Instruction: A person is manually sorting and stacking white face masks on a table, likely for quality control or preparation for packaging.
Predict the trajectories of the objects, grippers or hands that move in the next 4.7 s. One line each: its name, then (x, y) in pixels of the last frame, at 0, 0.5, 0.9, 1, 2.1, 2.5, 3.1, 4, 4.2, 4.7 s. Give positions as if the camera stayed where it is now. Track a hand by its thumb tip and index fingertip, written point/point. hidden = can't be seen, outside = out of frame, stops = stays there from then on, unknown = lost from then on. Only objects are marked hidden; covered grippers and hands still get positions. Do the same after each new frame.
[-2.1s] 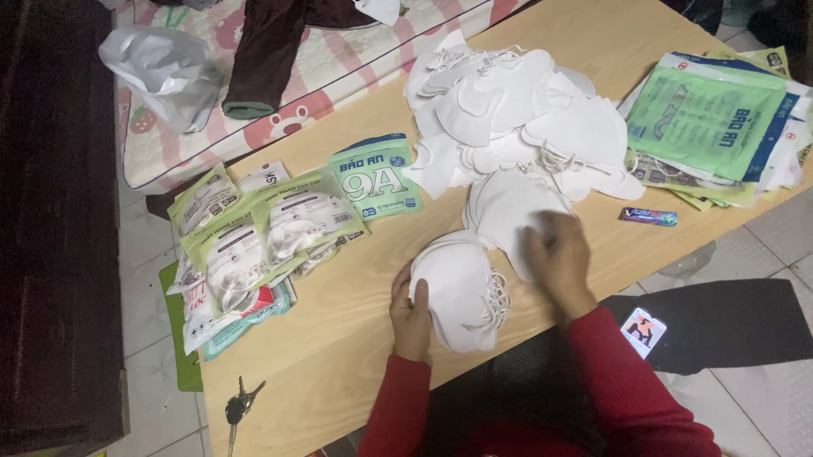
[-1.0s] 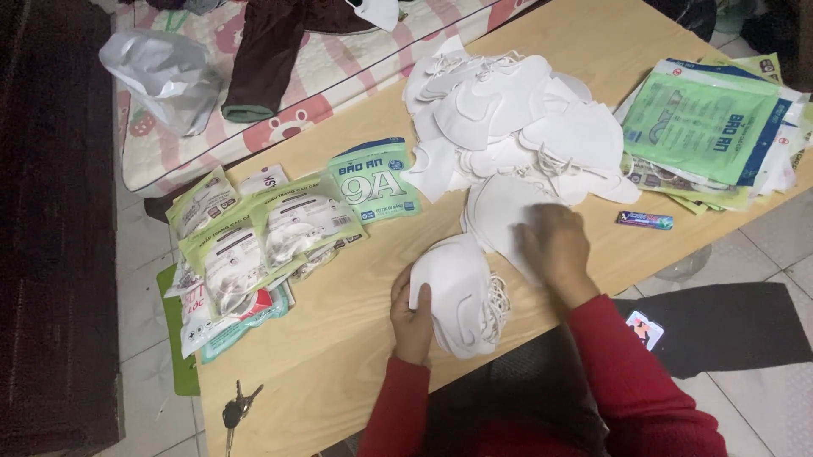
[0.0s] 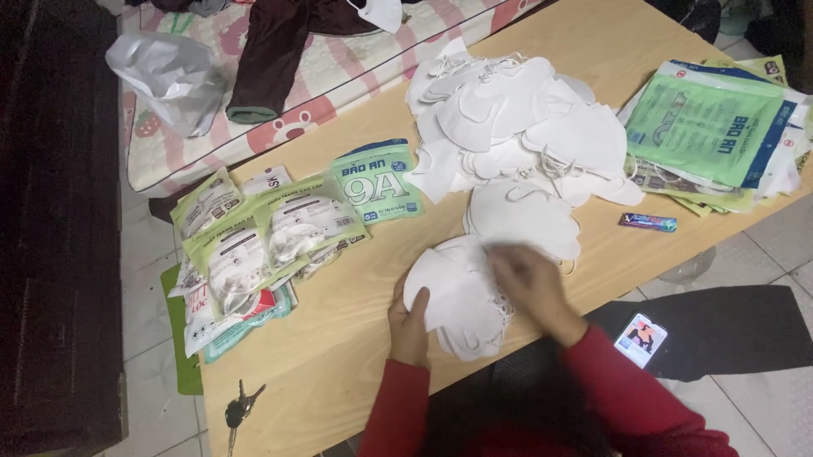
white face mask: (523, 222) (515, 228) (479, 244) (456, 282) hidden hidden hidden hidden hidden hidden
white face mask: hidden hidden hidden (522, 226) (475, 250) (456, 291) hidden hidden hidden hidden
white face mask: hidden hidden hidden hidden hidden (519, 218) (525, 229) (456, 294) hidden hidden
white face mask: hidden hidden hidden hidden hidden hidden hidden (512, 225) (516, 227) (470, 256)
left hand: (431, 294)/(427, 275) (438, 293)/(437, 288) (409, 288)/(431, 275) (415, 290)/(434, 276) (418, 288)/(433, 277) (431, 292)/(427, 272) (428, 292)/(424, 273) (434, 291)/(427, 273) (430, 290)/(426, 273) (410, 292)/(422, 272)
right hand: (490, 256)/(489, 246) (546, 210)/(547, 202) (516, 257)/(518, 247) (495, 284)/(494, 275) (506, 263)/(504, 254) (509, 234)/(518, 222) (538, 221)/(552, 196) (510, 214)/(526, 192) (530, 218)/(545, 189) (506, 246)/(504, 235)

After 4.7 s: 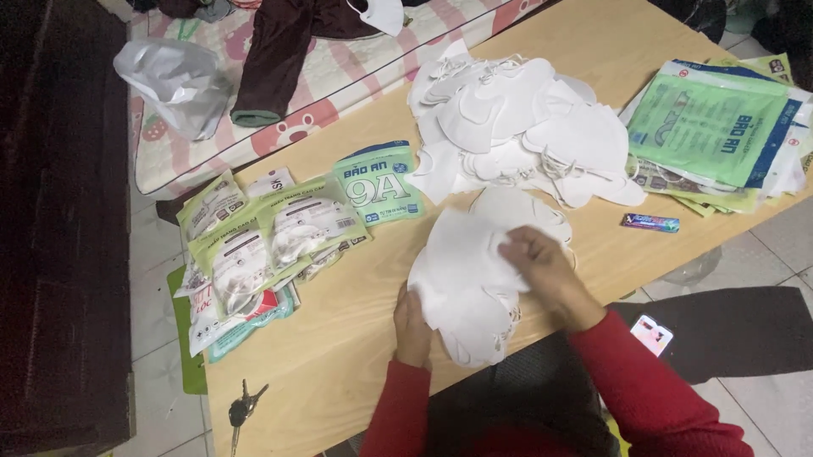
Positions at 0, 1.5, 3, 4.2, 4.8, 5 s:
stack of white face masks: (465, 312) (464, 307) (465, 301) (468, 307) (461, 300) (464, 296)
white face mask: hidden hidden (508, 227) (465, 263) (449, 288) hidden
left hand: (409, 292)/(422, 272) (414, 287)/(423, 271) (426, 292)/(426, 278) (417, 286)/(429, 278) (433, 291)/(429, 271) (436, 288)/(435, 272)
right hand: (505, 247)/(504, 235) (477, 273)/(480, 265) (534, 204)/(535, 195) (501, 252)/(504, 248) (514, 229)/(520, 222) (519, 237)/(529, 215)

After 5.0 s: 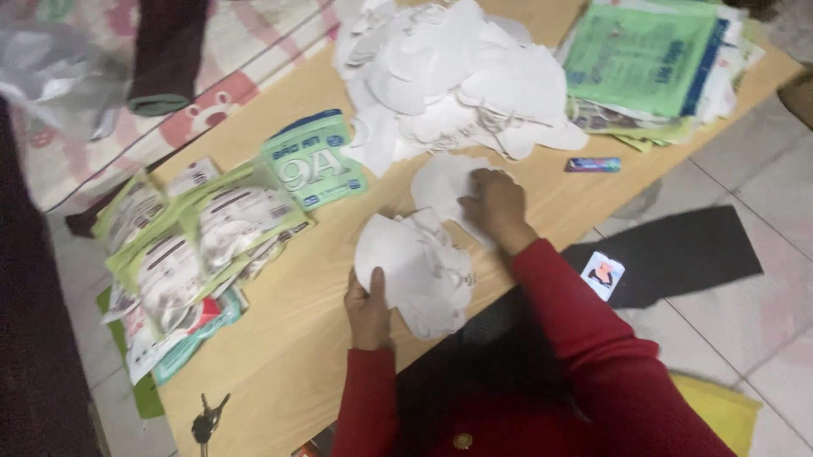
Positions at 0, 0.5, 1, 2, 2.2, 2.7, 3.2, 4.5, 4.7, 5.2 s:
stack of white face masks: (415, 273) (432, 273) (425, 269) (414, 273) (413, 274) (419, 272) (413, 275) stops
white face mask: (451, 190) (402, 252) (403, 266) hidden hidden hidden hidden hidden hidden hidden
white face mask: hidden (479, 193) (473, 193) (401, 254) (400, 261) (406, 264) hidden hidden hidden hidden
white face mask: hidden hidden hidden (470, 197) (470, 197) (462, 194) (398, 258) hidden hidden hidden
white face mask: hidden hidden hidden hidden hidden hidden (478, 196) (399, 265) (403, 268) hidden
left hand: (385, 270)/(382, 254) (386, 265)/(387, 253) (379, 266)/(380, 256) (356, 274)/(337, 255) (378, 271)/(379, 255) (380, 269)/(385, 256) (358, 281)/(369, 266) (361, 274)/(365, 255) (373, 271)/(371, 251) (373, 270)/(369, 251)
right hand: (467, 200)/(475, 175) (430, 246)/(434, 231) (487, 202)/(495, 178) (433, 259)/(435, 253) (430, 266)/(432, 261) (479, 208)/(483, 191) (429, 251)/(431, 237) (421, 244)/(419, 236) (455, 203)/(461, 186) (484, 193)/(488, 181)

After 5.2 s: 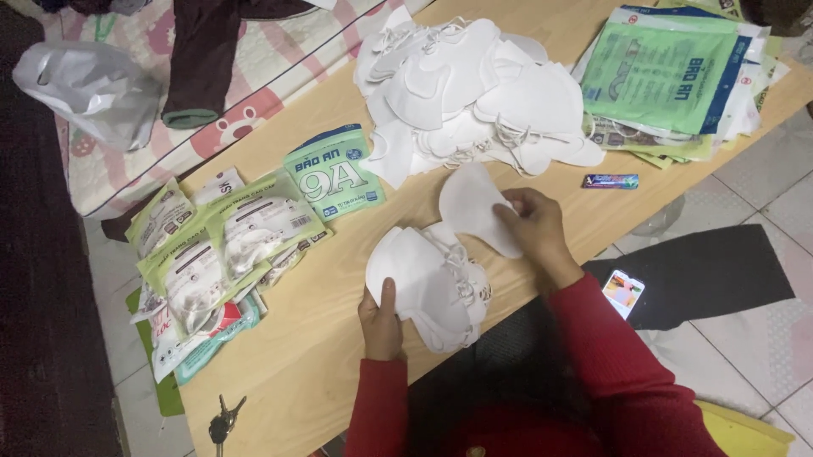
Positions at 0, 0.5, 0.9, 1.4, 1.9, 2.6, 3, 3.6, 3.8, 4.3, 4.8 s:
stack of white face masks: (427, 287) (431, 281) (449, 255) (488, 181) (486, 194) (486, 216) stops
small stack of white face masks: hidden hidden (332, 294) (416, 255) (428, 266) (416, 253) (419, 262) (422, 265) (417, 256) (428, 273) (432, 276)
white face mask: (478, 207) (413, 278) hidden hidden hidden hidden hidden hidden hidden hidden hidden
left hand: (388, 279)/(384, 261) (395, 282)/(388, 269) (313, 308)/(301, 297) (395, 255)/(364, 238) (398, 260)/(397, 245) (392, 253)/(395, 246) (389, 261)/(383, 244) (382, 252)/(392, 244) (388, 255)/(393, 249) (389, 262)/(396, 256) (391, 262)/(394, 262)
right hand: (498, 207)/(503, 195) (429, 288)/(429, 254) (431, 325)/(418, 307) (468, 228)/(477, 197) (489, 219)/(489, 207) (424, 280)/(428, 275) (480, 237)/(475, 217) (444, 254)/(446, 246) (418, 279)/(421, 262) (452, 241)/(453, 233) (485, 230)/(488, 219)

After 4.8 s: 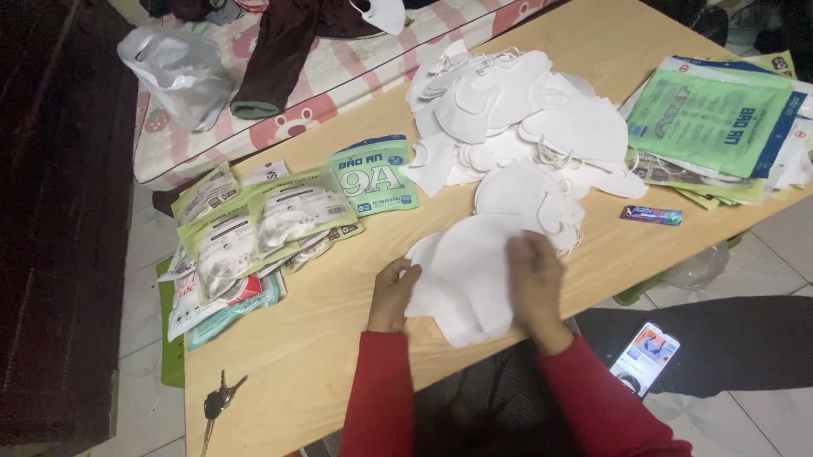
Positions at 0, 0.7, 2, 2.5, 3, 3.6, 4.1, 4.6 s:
left hand: (416, 266)/(418, 266) (420, 268)/(418, 252) (420, 262)/(421, 252) (421, 265)/(420, 255) (422, 268)/(425, 254) (426, 263)/(427, 258) (423, 267)/(417, 248) (420, 262)/(421, 258)
right hand: (517, 240)/(521, 233) (530, 242)/(526, 226) (533, 237)/(524, 219) (479, 262)/(471, 255) (541, 232)/(535, 218) (509, 241)/(498, 233) (545, 228)/(538, 218) (476, 271)/(468, 270)

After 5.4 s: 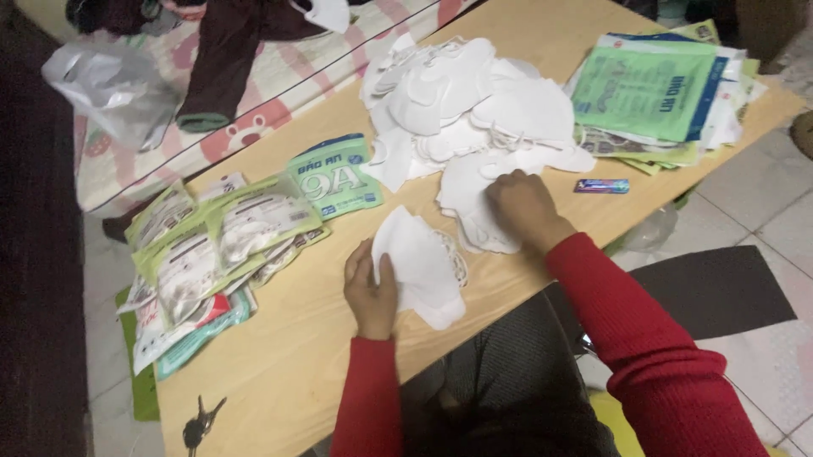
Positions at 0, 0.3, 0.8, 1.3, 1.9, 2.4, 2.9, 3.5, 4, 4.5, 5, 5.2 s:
left hand: (386, 261)/(383, 254) (376, 255)/(372, 258) (399, 259)/(362, 234) (392, 258)/(359, 233) (396, 254)/(359, 238) (396, 259)/(372, 235) (381, 245)/(398, 246) (395, 261)/(384, 244) (396, 264)/(391, 247) (382, 250)/(402, 250) (387, 264)/(381, 257) (388, 262)/(379, 253)
right hand: (499, 199)/(495, 197) (486, 208)/(486, 208) (434, 254)/(435, 246) (485, 228)/(486, 223) (414, 295)/(415, 290) (479, 244)/(482, 230) (444, 272)/(442, 259) (489, 252)/(492, 234) (490, 244)/(500, 250) (434, 287)/(442, 285) (471, 257)/(471, 244) (488, 248)/(485, 243)

